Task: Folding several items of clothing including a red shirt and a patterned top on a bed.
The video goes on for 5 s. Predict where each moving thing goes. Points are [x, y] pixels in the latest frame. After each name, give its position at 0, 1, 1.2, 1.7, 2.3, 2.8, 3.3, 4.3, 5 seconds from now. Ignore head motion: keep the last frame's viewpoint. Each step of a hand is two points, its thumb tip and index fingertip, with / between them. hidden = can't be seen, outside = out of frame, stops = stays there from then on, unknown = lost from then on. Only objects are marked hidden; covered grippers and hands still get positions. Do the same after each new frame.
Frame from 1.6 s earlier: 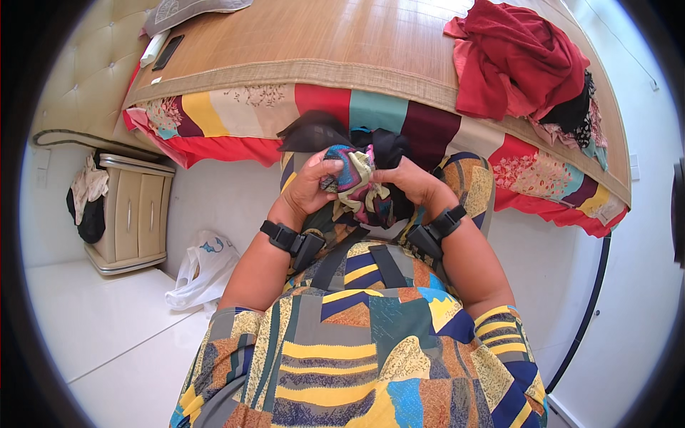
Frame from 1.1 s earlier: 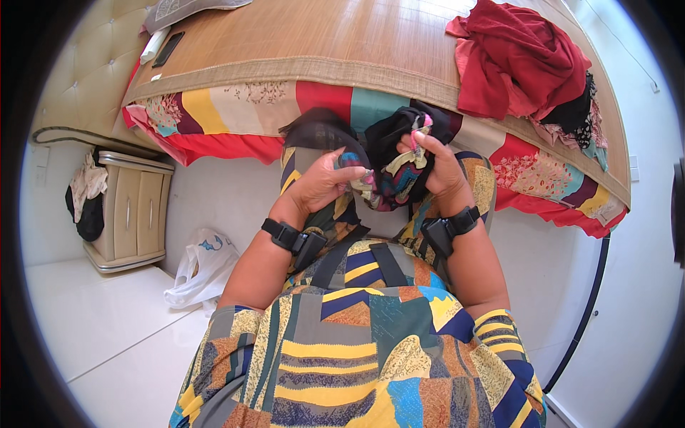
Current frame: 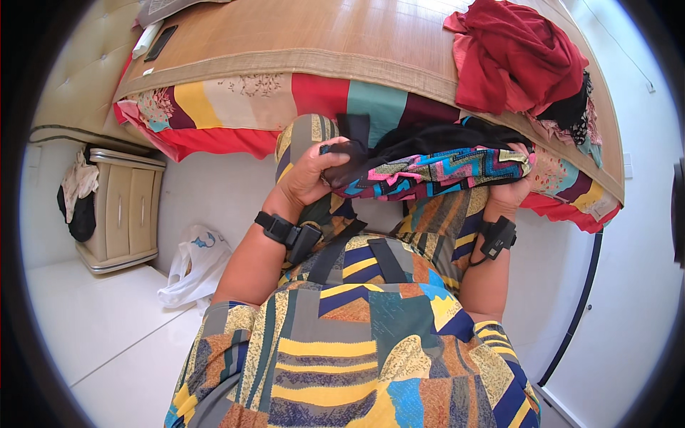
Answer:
multicolored zigzag and black top: [428, 164] [382, 169] [403, 155] [394, 186] [387, 174] [378, 169] [355, 154] [199, 49] [199, 49]
left hand: [344, 156]/[354, 140] [350, 154]/[361, 134] [370, 175]/[366, 138] [384, 203]/[386, 193] [374, 168]/[380, 159] [345, 155]/[372, 150] [318, 127]/[345, 121] [332, 95]/[347, 92] [327, 22]/[350, 17]
right hand: [534, 156]/[527, 158] [412, 157]/[408, 145] [427, 155]/[415, 142] [403, 163]/[387, 154] [422, 142]/[404, 138] [430, 140]/[406, 144] [405, 156]/[397, 165] [397, 170]/[392, 176] [423, 76]/[411, 80]

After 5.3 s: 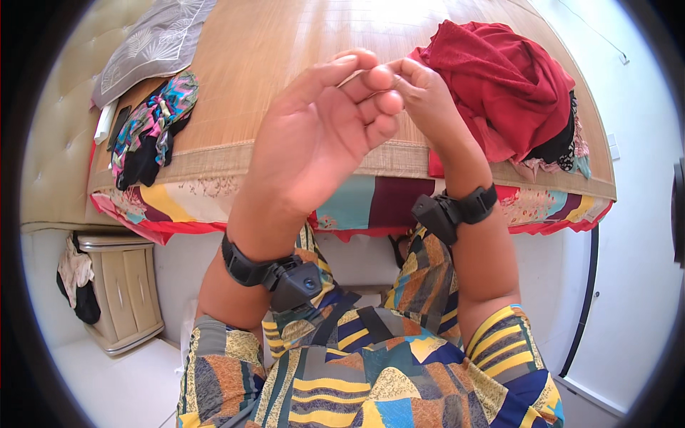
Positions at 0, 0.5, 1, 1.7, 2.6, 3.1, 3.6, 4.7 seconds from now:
red shirt with white lace: [503, 88] [503, 88] [503, 88] [482, 79] [384, 85] [388, 97] [395, 89] [313, 115]
left hand: [337, 59]/[364, 59] [373, 111]/[386, 109] [377, 113]/[389, 112] [381, 114]/[388, 105] [288, 95]/[313, 76] [307, 93]/[324, 83] [344, 123]/[335, 83] [231, 127]/[258, 99]
right hand: [377, 77]/[374, 81] [412, 109]/[422, 91] [412, 116]/[415, 114] [424, 75]/[424, 73] [402, 101]/[413, 71] [425, 104]/[423, 91] [487, 82]/[472, 71] [360, 121]/[358, 112]

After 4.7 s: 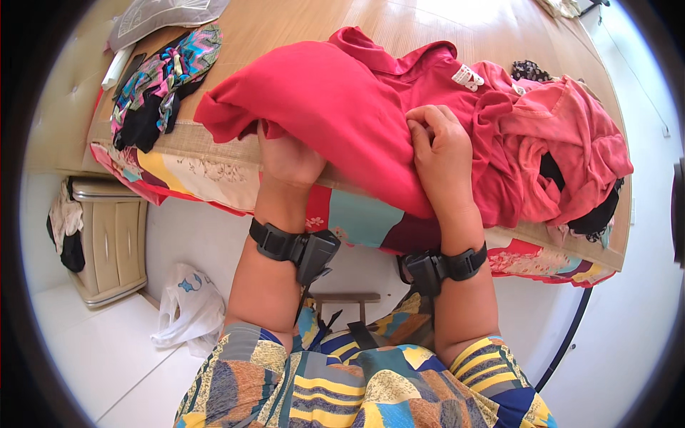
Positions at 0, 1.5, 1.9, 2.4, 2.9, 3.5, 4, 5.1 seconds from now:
red shirt with white lace: [369, 112] [360, 130] [377, 130] [427, 141] [380, 118] [357, 118] [356, 118] [392, 109]
left hand: [259, 92]/[300, 65] [299, 70]/[312, 53] [294, 70]/[308, 52] [304, 73]/[275, 55] [408, 161]/[411, 110] [323, 117]/[302, 77] [258, 91]/[296, 63] [410, 170]/[415, 112]
right hand: [413, 125]/[413, 113] [434, 120]/[442, 107] [475, 100]/[466, 98] [531, 114]/[515, 89] [437, 166]/[436, 152] [476, 105]/[463, 89] [405, 133]/[413, 112] [501, 106]/[490, 93]

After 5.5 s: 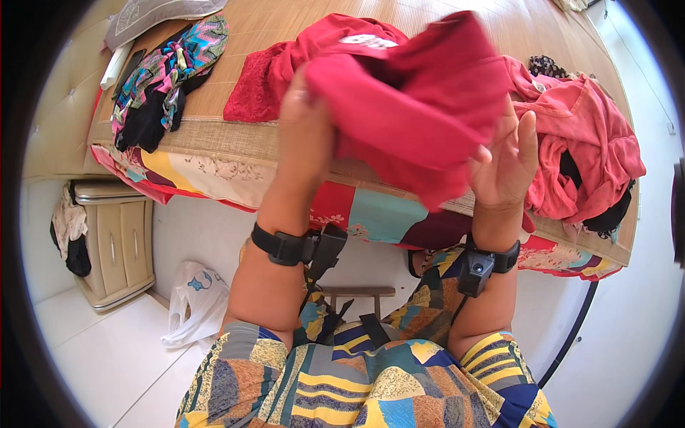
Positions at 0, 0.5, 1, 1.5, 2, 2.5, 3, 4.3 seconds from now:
red shirt with white lace: [391, 102] [337, 105] [341, 109] [332, 122] [318, 122] [329, 127] [325, 124] [350, 122]
left hand: [337, 83]/[341, 67] [298, 95]/[286, 64] [287, 99]/[277, 76] [290, 145]/[289, 123] [327, 146]/[317, 111] [299, 150]/[287, 117] [311, 150]/[293, 112] [306, 138]/[296, 112]
right hand: [524, 104]/[489, 72] [422, 121]/[426, 103] [510, 146]/[489, 141] [412, 125]/[428, 104] [361, 141]/[357, 122] [561, 107]/[568, 92] [374, 142]/[386, 111] [444, 111]/[438, 89]

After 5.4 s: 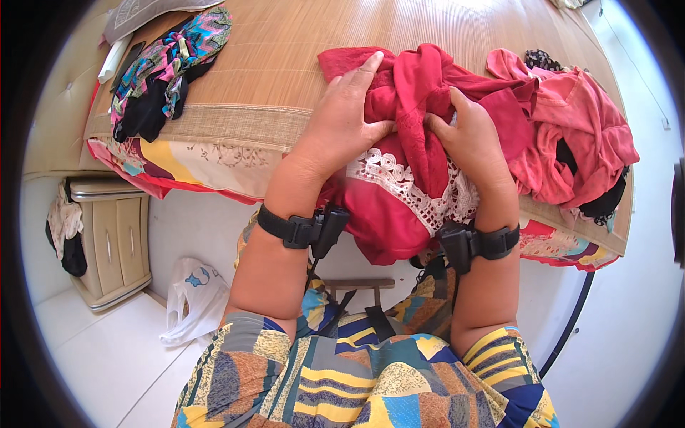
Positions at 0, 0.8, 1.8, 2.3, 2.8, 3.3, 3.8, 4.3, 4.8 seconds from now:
red shirt with white lace: [407, 144] [385, 125] [409, 129] [398, 129] [447, 126] [406, 124] [420, 108] [424, 108] [404, 117]
left hand: [392, 115]/[383, 63] [354, 71]/[336, 55] [357, 91]/[340, 76] [380, 85]/[384, 75] [423, 130]/[413, 74] [391, 90]/[385, 56] [351, 58]/[352, 25] [370, 69]/[349, 16] [399, 82]/[381, 32]
right hand: [430, 114]/[441, 88] [453, 77]/[461, 64] [542, 82]/[548, 76] [388, 138]/[403, 72] [546, 81]/[525, 48] [416, 94]/[436, 52] [526, 82]/[514, 65] [521, 83]/[510, 66] [367, 128]/[412, 54]

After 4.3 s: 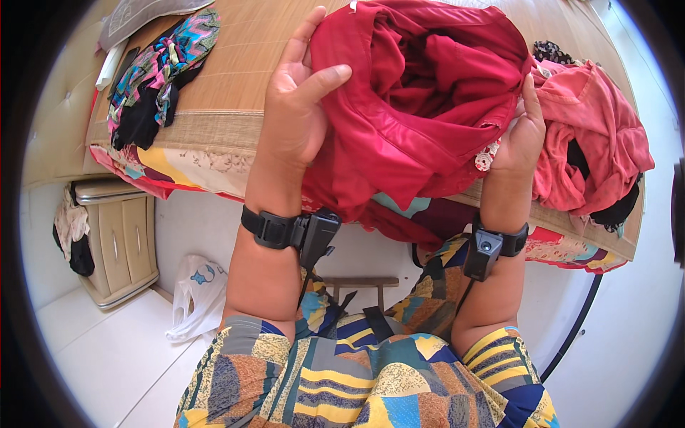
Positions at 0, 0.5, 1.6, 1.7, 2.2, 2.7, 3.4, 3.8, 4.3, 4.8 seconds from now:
red shirt with white lace: [417, 107] [392, 119] [393, 124] [396, 119] [397, 121] [434, 113] [426, 93] [383, 95] [383, 74] [339, 81]
left hand: [351, 70]/[329, 12] [381, 83]/[365, 27] [379, 67]/[389, 44] [394, 83]/[396, 46] [389, 88]/[389, 52] [364, 68]/[364, 41] [263, 44]/[258, 33] [305, 59]/[314, 30] [396, 116]/[385, 59] [221, 55]/[256, 26]
right hand: [525, 76]/[513, 57] [354, 132]/[400, 48] [400, 101]/[429, 41] [382, 112]/[424, 43] [421, 88]/[426, 45] [517, 73]/[502, 58] [556, 104]/[545, 73] [462, 86]/[454, 36] [450, 101]/[431, 30] [385, 117]/[409, 54]

